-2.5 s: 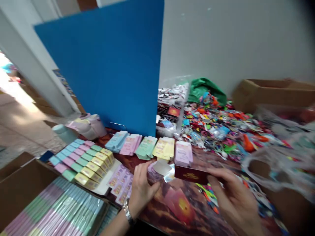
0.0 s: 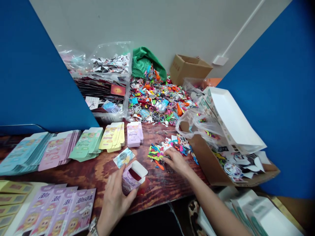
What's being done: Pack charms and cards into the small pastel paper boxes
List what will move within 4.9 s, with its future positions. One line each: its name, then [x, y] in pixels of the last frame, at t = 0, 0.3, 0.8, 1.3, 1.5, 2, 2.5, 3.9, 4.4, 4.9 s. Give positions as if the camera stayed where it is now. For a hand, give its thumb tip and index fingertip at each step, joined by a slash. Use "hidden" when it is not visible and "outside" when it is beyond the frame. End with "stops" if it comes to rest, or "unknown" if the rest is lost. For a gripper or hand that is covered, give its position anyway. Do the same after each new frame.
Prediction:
small purple paper box: [133, 179] [138, 172] [140, 170] [135, 174] [133, 172] [132, 165] [126, 173] [124, 170] [125, 170] [127, 169]
red and gold card: [135, 174] [140, 168] [139, 169] [137, 169] [135, 168] [134, 160] hidden hidden hidden hidden
small plastic charm: [163, 157] [168, 154] [141, 162] hidden hidden hidden hidden hidden hidden hidden
yellow charm in clear wrapper: hidden hidden hidden hidden [155, 120] [152, 124] [134, 153] [130, 160] hidden hidden
left hand: [133, 183]/[125, 165] [136, 178]/[132, 160] [139, 176]/[134, 158] [131, 179]/[127, 161] [131, 177]/[126, 160] [133, 170]/[125, 155] [132, 188]/[130, 159] [125, 175]/[117, 158] stops
right hand: [162, 157]/[164, 159] [161, 155]/[163, 158] [145, 165]/[142, 165] [157, 120]/[156, 117] [157, 119]/[156, 117] [155, 121]/[154, 121] [137, 150]/[135, 149] [133, 165]/[131, 162] [128, 172]/[125, 171] [157, 121]/[154, 119]

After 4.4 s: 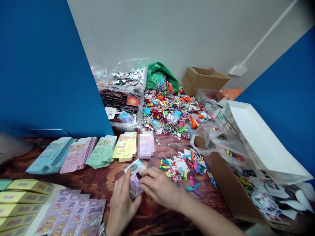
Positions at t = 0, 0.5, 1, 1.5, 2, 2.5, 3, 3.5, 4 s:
small purple paper box: [136, 184] [138, 182] [141, 181] [138, 182] [133, 184] [132, 188] [132, 196] [132, 200] [131, 199]
dark cartoon charm: hidden hidden [172, 132] [144, 158] [138, 172] hidden hidden hidden hidden
left hand: [137, 189]/[130, 169] [137, 189]/[130, 169] [140, 187]/[134, 167] [144, 188]/[136, 170] [140, 186]/[129, 168] [138, 189]/[128, 169] [140, 196]/[134, 178] [138, 197]/[133, 179] [137, 196]/[126, 173]
right hand: [141, 188]/[137, 185] [169, 133]/[167, 130] [174, 131]/[172, 129] [149, 154]/[146, 149] [145, 170]/[141, 166] [143, 180]/[137, 177] [147, 186]/[136, 181] [146, 189]/[134, 182] [142, 188]/[136, 186]

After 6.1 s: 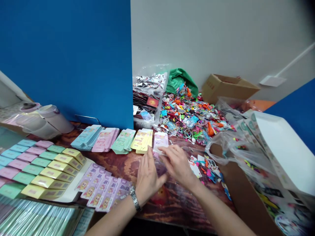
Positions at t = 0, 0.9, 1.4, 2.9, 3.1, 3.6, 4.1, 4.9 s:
small purple paper box: [159, 155] [154, 169] [154, 167] [147, 168] [149, 169] [157, 174] [160, 177] [161, 178]
red and gold card: [160, 195] [160, 195] hidden [166, 178] [172, 162] [155, 172] [157, 174] [158, 176]
left hand: [164, 170]/[149, 148] [153, 179]/[154, 164] [154, 176]/[146, 155] [151, 176]/[141, 160] [152, 176]/[143, 162] [155, 182]/[148, 164] [158, 183]/[151, 165] [159, 185]/[153, 165]
right hand: [162, 155]/[158, 149] [161, 165]/[156, 163] [161, 176]/[153, 166] [171, 171]/[169, 168] [183, 162]/[181, 156] [179, 173]/[174, 167] [193, 162]/[192, 162] [194, 173]/[197, 171]

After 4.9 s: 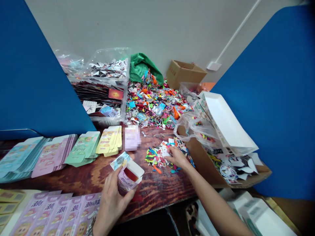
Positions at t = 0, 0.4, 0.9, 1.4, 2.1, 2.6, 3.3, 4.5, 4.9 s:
small purple paper box: [129, 179] [131, 178] [131, 177] [131, 176] [132, 174] [132, 173] [131, 172] hidden hidden
red and gold card: [130, 174] [132, 174] [132, 173] [133, 172] [134, 171] [134, 170] [135, 169] hidden hidden
small white charm: [165, 153] [159, 153] [158, 153] [134, 170] hidden hidden hidden hidden hidden
small plastic charm: hidden hidden hidden hidden [153, 150] [131, 164] hidden hidden hidden
right hand: [166, 156]/[168, 154] [159, 154]/[159, 150] [157, 154]/[160, 156] [139, 172]/[134, 168] [153, 150]/[153, 152] [136, 171]/[130, 167] [154, 125]/[153, 125] [160, 119]/[158, 118] [151, 116]/[149, 113]

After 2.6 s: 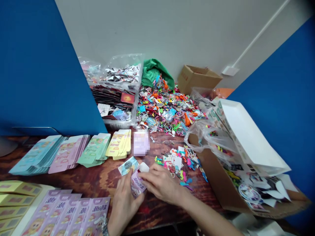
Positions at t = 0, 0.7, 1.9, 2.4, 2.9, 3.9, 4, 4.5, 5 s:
small purple paper box: [139, 182] [139, 181] hidden hidden hidden [148, 191] [147, 191] [142, 180] [133, 180]
red and gold card: [141, 178] [142, 176] hidden hidden hidden [150, 187] [149, 187] [144, 175] hidden
pink loop with dark charm: hidden hidden hidden hidden [160, 140] [156, 144] [157, 143] [153, 146] [132, 167]
right hand: [144, 180]/[139, 175] [164, 131]/[162, 132] [170, 126]/[168, 125] [160, 122]/[158, 119] [165, 127]/[163, 128] [157, 142]/[155, 141] [158, 141]/[156, 141] [153, 145]/[150, 138] [136, 179]/[134, 178]

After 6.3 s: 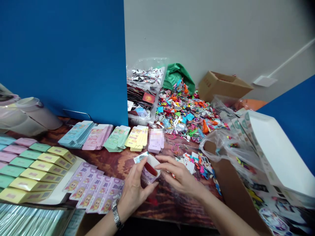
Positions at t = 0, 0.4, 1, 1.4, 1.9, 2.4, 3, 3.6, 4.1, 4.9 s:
small purple paper box: [113, 195] [113, 195] [113, 195] [113, 195] [113, 195] [115, 198] [131, 182] [134, 191] [130, 189] [128, 172]
small purple paper box: [150, 172] [148, 177] [148, 176] [138, 185] [123, 194] [123, 198] [137, 181] [139, 190] [136, 187] [133, 168]
row of purple paper boxes: [90, 187] [90, 187] [90, 187] [90, 187] [83, 185] [100, 194] [114, 185] [116, 196] [114, 195] [113, 187]
left hand: [152, 180]/[146, 159] [149, 181]/[145, 161] [147, 181]/[140, 159] [136, 196]/[137, 171] [105, 190]/[101, 170] [88, 187]/[87, 171] [112, 204]/[115, 182] [114, 197]/[107, 175] [114, 189]/[105, 171] [103, 205]/[95, 189]
right hand: [160, 174]/[152, 169] [157, 174]/[150, 168] [156, 180]/[150, 167] [146, 185]/[140, 173] [135, 193]/[132, 179] [124, 195]/[126, 177] [131, 194]/[128, 176] [129, 186]/[127, 169] [124, 179]/[123, 169] [125, 179]/[127, 166]

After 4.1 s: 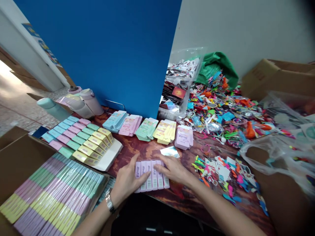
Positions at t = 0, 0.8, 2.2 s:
small purple paper box: [159, 175] [156, 159] [110, 152]
small purple paper box: [165, 175] [162, 157] [117, 147]
row of purple paper boxes: [147, 176] [145, 169] [101, 158]
left hand: [147, 171]/[139, 153] [137, 181]/[131, 166] [110, 171]/[93, 164]
right hand: [156, 165]/[154, 156] [156, 164]/[157, 154] [116, 146]/[116, 138]

